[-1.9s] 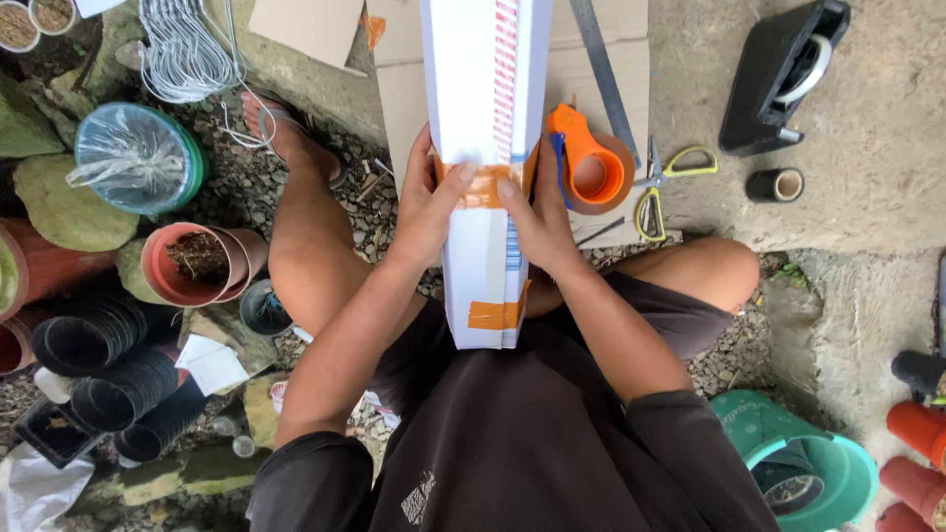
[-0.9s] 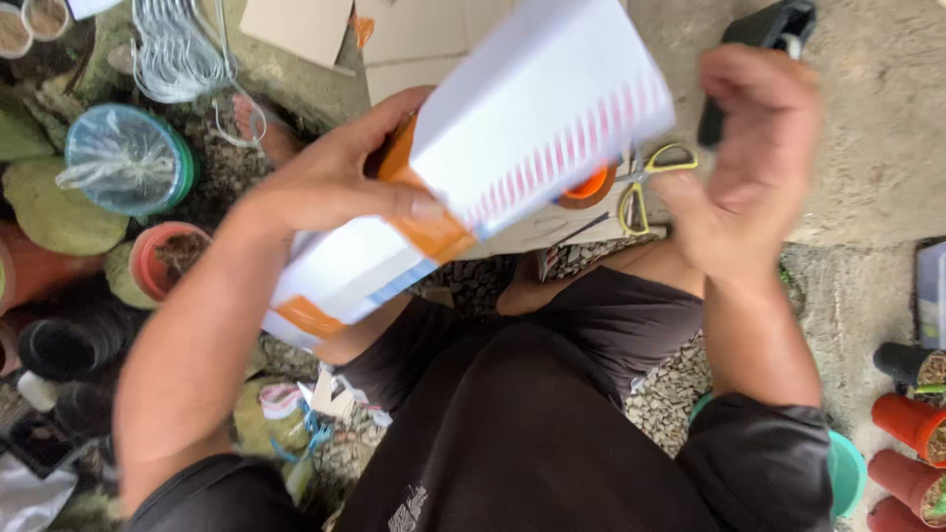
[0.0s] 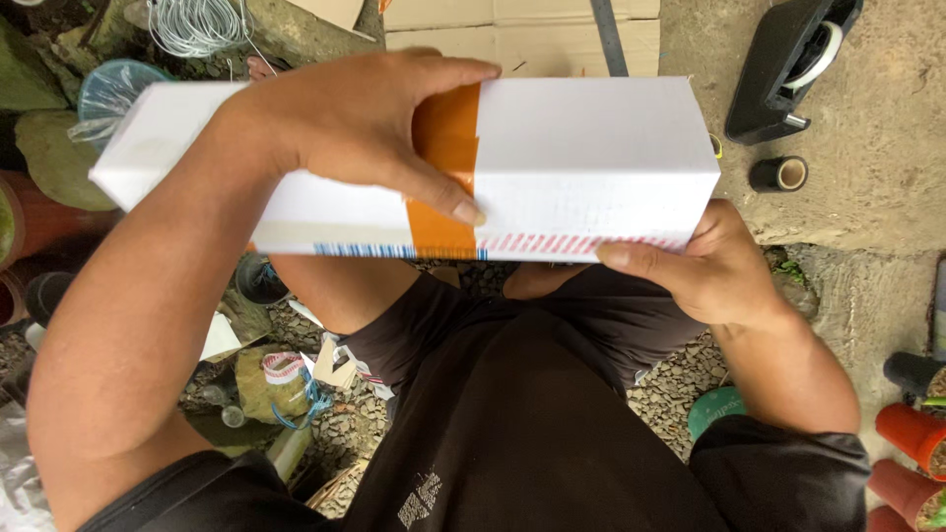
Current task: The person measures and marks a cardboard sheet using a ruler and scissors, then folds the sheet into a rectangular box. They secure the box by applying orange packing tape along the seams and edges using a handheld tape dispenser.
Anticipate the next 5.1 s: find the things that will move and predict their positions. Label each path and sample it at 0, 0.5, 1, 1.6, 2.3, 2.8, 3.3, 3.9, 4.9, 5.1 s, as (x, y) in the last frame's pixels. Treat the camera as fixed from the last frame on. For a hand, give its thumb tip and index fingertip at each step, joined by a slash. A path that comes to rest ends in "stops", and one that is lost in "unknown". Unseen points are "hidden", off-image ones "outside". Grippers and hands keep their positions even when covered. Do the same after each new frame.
long white cardboard box with orange tape: (421, 170) (456, 61) (426, 76) (491, 67) (531, 153) (511, 183) (485, 175) (480, 144) (499, 130) (497, 133)
left hand: (459, 227)/(480, 64) (422, 139)/(339, 91) (436, 141)/(316, 64) (499, 161)/(390, 69) (509, 191)/(452, 108) (486, 261)/(479, 225) (515, 264)/(528, 243) (523, 228)/(504, 216) (522, 228)/(529, 186) (523, 233)/(533, 187)
right hand: (617, 253)/(604, 227) (568, 223)/(583, 182) (643, 240)/(665, 194) (531, 179)/(553, 92) (585, 136)/(562, 115) (595, 99)/(558, 89) (510, 184)/(527, 110) (526, 229)/(519, 210) (595, 146)/(599, 137) (588, 138)/(599, 140)

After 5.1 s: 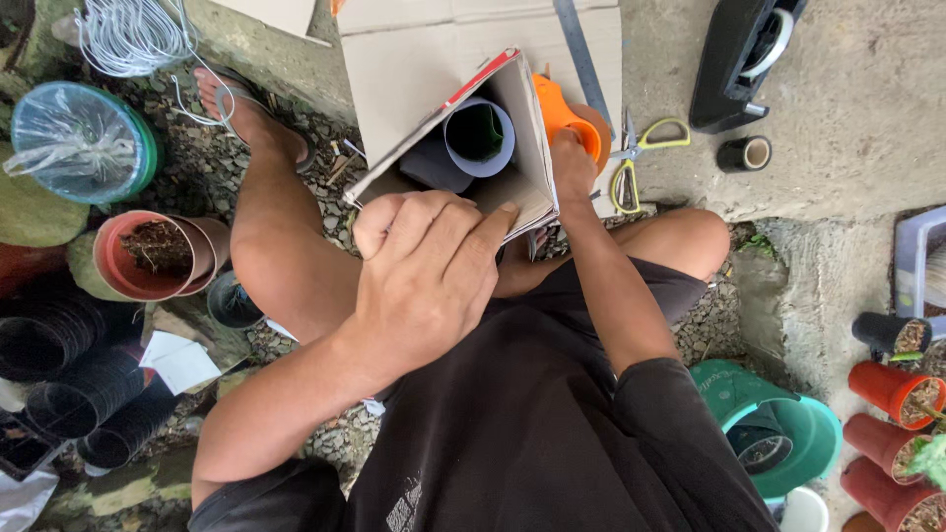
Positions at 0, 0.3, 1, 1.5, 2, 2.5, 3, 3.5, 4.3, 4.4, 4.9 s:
long white cardboard box with orange tape: (466, 151) (464, 144) (485, 178) (487, 177) (489, 179) (479, 166) (465, 132) (490, 108) (490, 2) outside (406, 10)
orange and blue handheld tape dispenser: (569, 121) (636, 153) (583, 320) (584, 317) (574, 312) (577, 305) (556, 268) (585, 253) (632, 187) (623, 142) (610, 82)
left hand: (500, 245)/(506, 202) (494, 243)/(503, 197) (505, 280)/(564, 277) (506, 273)/(533, 238) (505, 290)/(544, 227) (495, 255)/(530, 202) (498, 227)/(533, 170) (547, 195)/(536, 165) (574, 87)/(544, 82) (563, 62)/(541, 21) (417, 47)/(359, 27)
right hand: (552, 132)/(563, 133) (618, 193)/(634, 145) (572, 392)/(590, 318) (573, 385)/(587, 297) (555, 363)/(586, 282) (565, 369)/(660, 275) (550, 318)/(602, 230) (572, 312)/(625, 209) (617, 206)/(624, 134) (615, 174)/(632, 109) (558, 115)/(593, 49)

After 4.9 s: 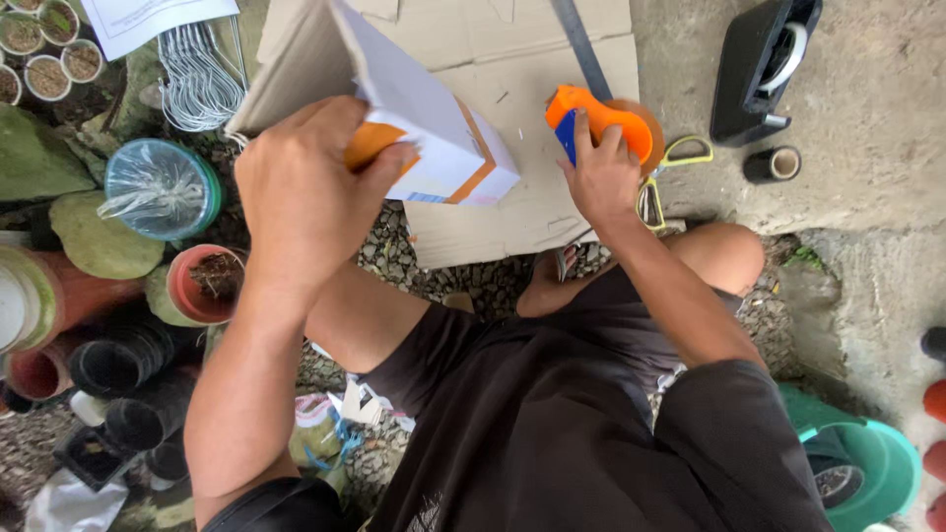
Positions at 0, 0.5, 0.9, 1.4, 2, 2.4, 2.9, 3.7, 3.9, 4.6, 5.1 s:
long white cardboard box with orange tape: (399, 118) (389, 208) (459, 262) (490, 255) (448, 257) (487, 233) (496, 210) (515, 260) (519, 256) (507, 160) (539, 106)
left hand: (409, 142)/(366, 133) (198, 232)/(184, 173) (305, 193)/(326, 164) (393, 165)/(424, 151) (404, 134)/(458, 112) (380, 156)/(431, 132) (394, 170)/(426, 167) (486, 295)/(443, 172) (498, 301)/(451, 172) (519, 275)/(356, 153) (480, 517)/(529, 495)
right hand: (558, 161)/(582, 105) (627, 182)/(611, 140) (606, 350)/(585, 245) (581, 315)/(582, 238) (515, 327)/(511, 243) (556, 265)/(546, 200) (571, 222)/(556, 162) (560, 223)/(523, 184) (551, 234)/(551, 146) (578, 218)/(579, 219) (728, 115)/(723, 94)

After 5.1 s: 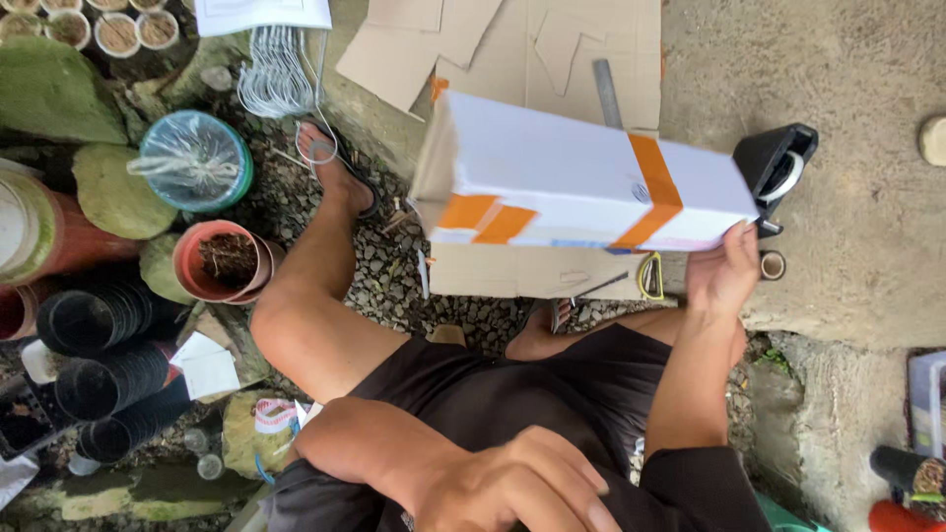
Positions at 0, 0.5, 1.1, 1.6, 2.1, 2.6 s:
long white cardboard box with orange tape: (576, 177) (592, 220) (444, 130) (483, 188) (511, 192) (516, 132)
left hand: outside/(559, 524) (418, 530)/(491, 521) (502, 229)/(428, 161) (456, 241)/(468, 197) (498, 238)/(470, 180) (433, 265)/(415, 239)
right hand: (740, 222)/(737, 203) (716, 238)/(708, 212) (594, 261)/(593, 239) (559, 229)/(559, 187) (522, 275)/(566, 188) (546, 131)/(526, 131)

